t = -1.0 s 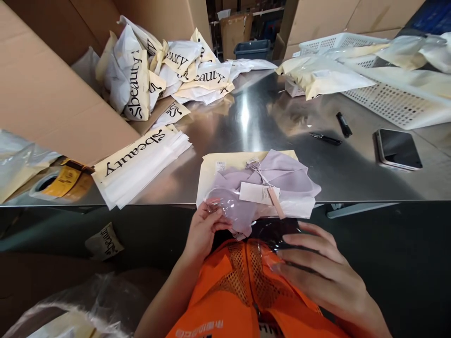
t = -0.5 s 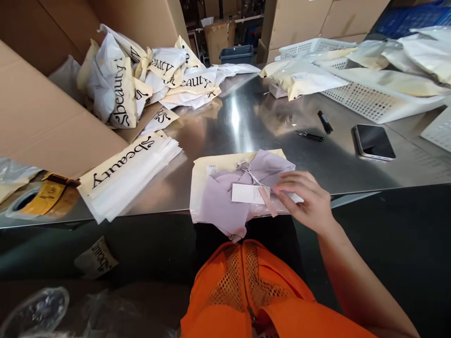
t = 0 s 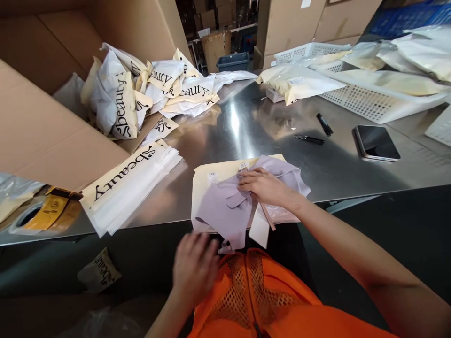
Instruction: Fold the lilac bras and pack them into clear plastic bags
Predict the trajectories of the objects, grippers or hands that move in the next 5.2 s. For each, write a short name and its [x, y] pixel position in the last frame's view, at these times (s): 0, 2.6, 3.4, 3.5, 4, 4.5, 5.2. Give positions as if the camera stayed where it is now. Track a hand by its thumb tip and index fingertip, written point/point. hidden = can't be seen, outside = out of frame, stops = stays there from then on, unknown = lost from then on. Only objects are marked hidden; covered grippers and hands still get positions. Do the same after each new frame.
lilac bra with tags: [247, 195] [246, 160] [245, 163] [245, 159] [236, 167] [241, 168] [229, 168]
right hand: [253, 191]/[239, 192] [442, 72]/[414, 93] [369, 94]/[360, 104] [372, 88]/[359, 98] [237, 154]/[234, 148] [265, 162]/[276, 147] [220, 155]/[213, 157]

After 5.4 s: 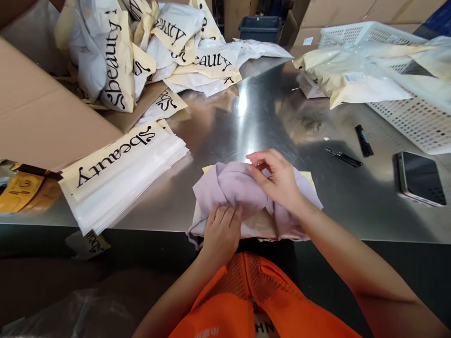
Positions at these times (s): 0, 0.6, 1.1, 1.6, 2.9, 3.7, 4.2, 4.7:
lilac bra with tags: [255, 194] [258, 194] [256, 191] [260, 195] [262, 193] [284, 191] [274, 191] [265, 191]
left hand: [237, 221]/[242, 209] [238, 218]/[242, 205] [238, 219]/[242, 208] [238, 219]/[241, 208] [238, 223]/[240, 210] [200, 204]/[196, 205] [280, 229]/[286, 226] [293, 236]/[296, 221]
right hand: [249, 167]/[242, 162] [237, 184]/[236, 189] [244, 172]/[243, 176] [236, 183]/[236, 187] [320, 206]/[320, 201] outside [379, 205]/[382, 199] [307, 212]/[309, 198]

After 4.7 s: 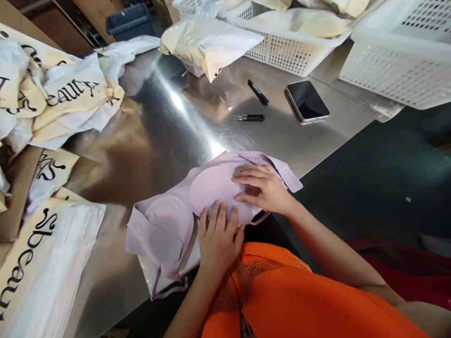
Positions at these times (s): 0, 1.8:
lilac bra with tags: [194, 202] [139, 281]
left hand: [240, 224]/[235, 209] [66, 190]/[94, 202]
right hand: [237, 195]/[232, 181] [136, 266]/[144, 250]

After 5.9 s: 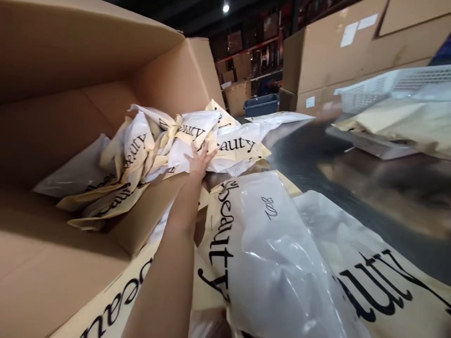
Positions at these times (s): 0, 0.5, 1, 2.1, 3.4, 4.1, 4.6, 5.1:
beauty bag marked 8002: [271, 253] [271, 253] [271, 253] [271, 253] [271, 253] [271, 253] [277, 315] outside
cream and white beauty bag: [366, 272] [366, 272] [366, 272] [366, 272] [360, 314] hidden hidden [321, 325]
cream and white beauty bag: [234, 148] [266, 153] [330, 183] [316, 175] stops
left hand: [205, 169]/[216, 152] [225, 170]/[235, 165] [315, 237]/[319, 216] unknown

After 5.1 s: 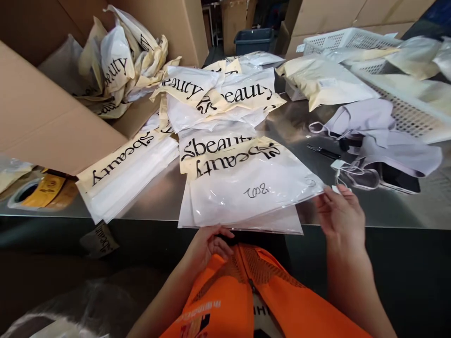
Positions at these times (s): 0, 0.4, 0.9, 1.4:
beauty bag marked 8002: [248, 183] [251, 191] [242, 196] [238, 196]
left hand: [222, 222]/[230, 231] [207, 221]/[219, 242] [221, 236]/[207, 250] unknown
right hand: [318, 188]/[332, 189] [255, 233]/[262, 237] [230, 232]/[232, 259] [334, 208]/[336, 230]

